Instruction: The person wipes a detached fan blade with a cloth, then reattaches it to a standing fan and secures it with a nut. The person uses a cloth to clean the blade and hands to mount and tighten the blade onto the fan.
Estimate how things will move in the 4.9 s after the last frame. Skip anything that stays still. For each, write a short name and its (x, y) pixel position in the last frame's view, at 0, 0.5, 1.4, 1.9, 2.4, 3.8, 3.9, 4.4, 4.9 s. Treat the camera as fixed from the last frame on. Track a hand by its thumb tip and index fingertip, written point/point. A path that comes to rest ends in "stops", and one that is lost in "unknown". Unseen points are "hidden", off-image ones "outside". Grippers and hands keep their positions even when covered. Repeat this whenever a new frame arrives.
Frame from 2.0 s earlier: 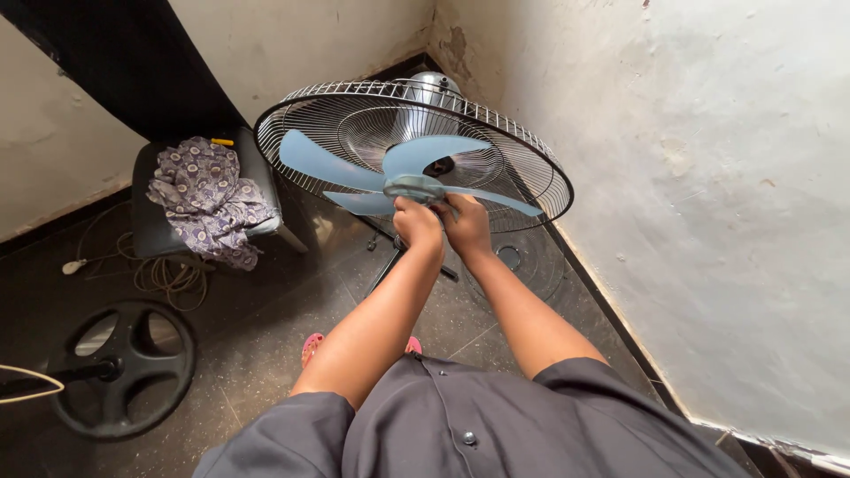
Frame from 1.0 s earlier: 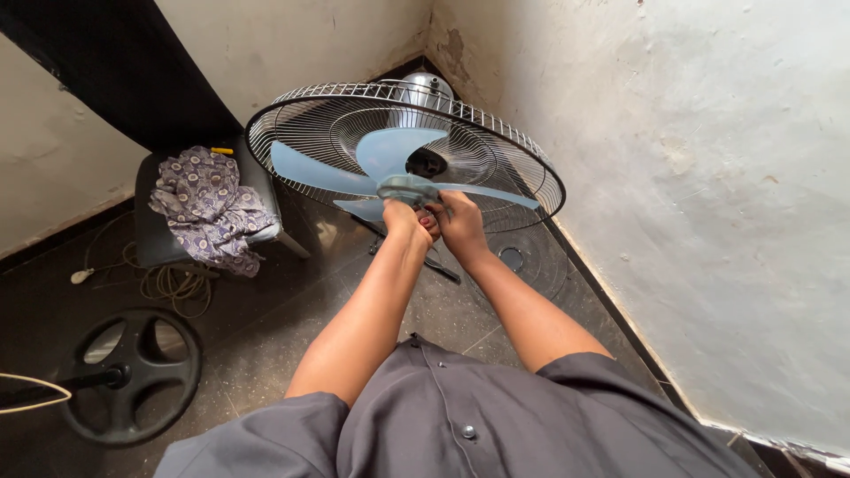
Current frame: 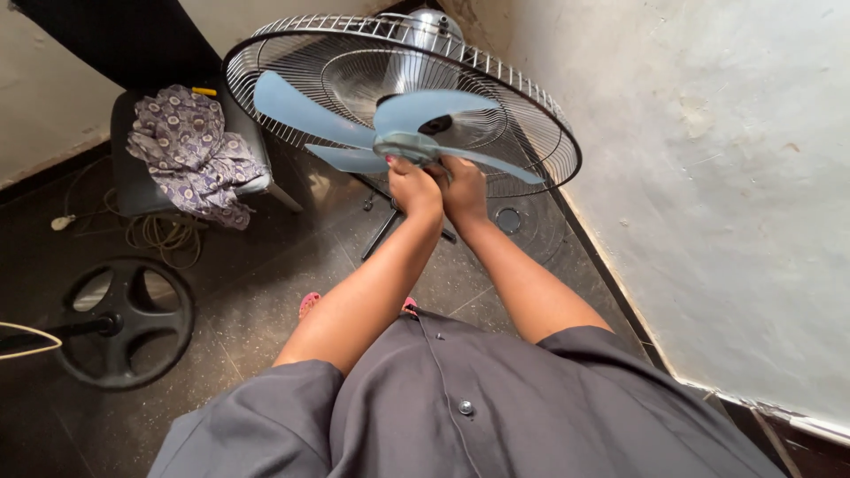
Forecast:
left hand: (392, 156)/(406, 160) (390, 157)/(419, 162) (386, 155)/(409, 167) (415, 163)/(399, 163) (403, 158)/(410, 167) (387, 154)/(415, 163) (395, 157)/(419, 167) (392, 158)/(402, 165) (395, 163)/(419, 178)

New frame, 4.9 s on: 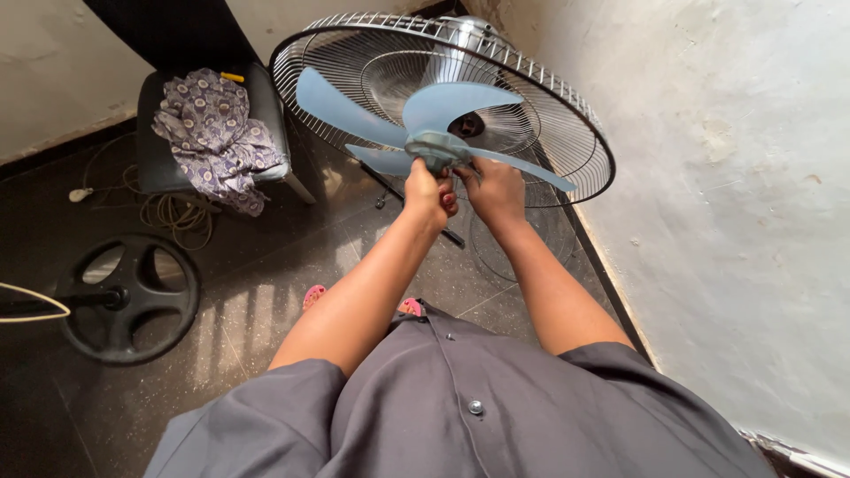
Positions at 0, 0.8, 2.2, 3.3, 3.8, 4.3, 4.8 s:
light blue fan blade: (437, 147) (496, 150) (521, 157) stops
blade retaining nut: (434, 163) (492, 164) (513, 172) stops
right hand: (456, 166)/(464, 155) (506, 172)/(481, 175) (525, 171)/(494, 184) (528, 174)/(493, 180) (527, 173)/(495, 179) (523, 174)/(499, 181) (515, 174)/(505, 181)

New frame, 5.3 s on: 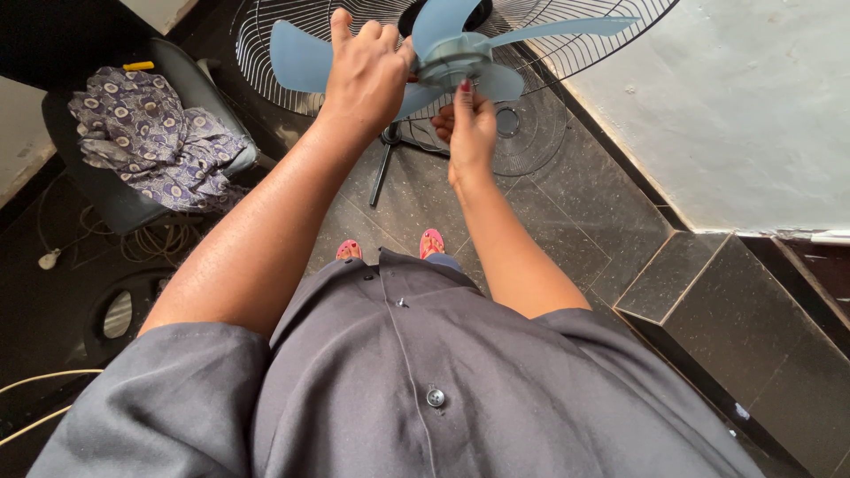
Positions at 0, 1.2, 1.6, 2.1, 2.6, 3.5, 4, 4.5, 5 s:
left hand: (398, 60)/(405, 42) (405, 68)/(408, 48) (405, 68)/(403, 54) (392, 66)/(400, 49) (391, 68)/(400, 47) (395, 73)/(402, 51) (389, 74)/(400, 55) (393, 76)/(396, 66) (391, 76)/(397, 87)
right hand: (463, 85)/(454, 96) (453, 96)/(464, 96) (447, 101)/(459, 91) (457, 81)/(441, 92) (440, 85)/(455, 85) (436, 90)/(453, 87) (444, 84)/(442, 96) (437, 94)/(455, 96) (439, 88)/(449, 109)

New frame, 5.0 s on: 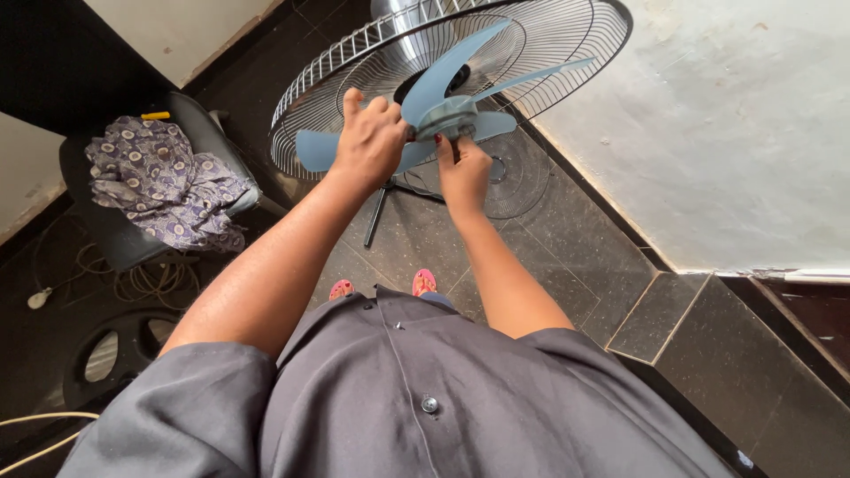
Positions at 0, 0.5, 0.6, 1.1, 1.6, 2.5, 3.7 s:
left hand: (395, 126)/(400, 135) (397, 128)/(400, 132) (400, 127)/(401, 129) (399, 127)/(400, 134) (399, 127)/(400, 134) (378, 138)/(385, 116) (263, 94)/(230, 39)
right hand: (436, 136)/(445, 154) (435, 137)/(447, 148) (443, 136)/(438, 147) (447, 131)/(444, 145) (442, 130)/(446, 146) (526, 158)/(534, 162) (565, 136)/(617, 100)

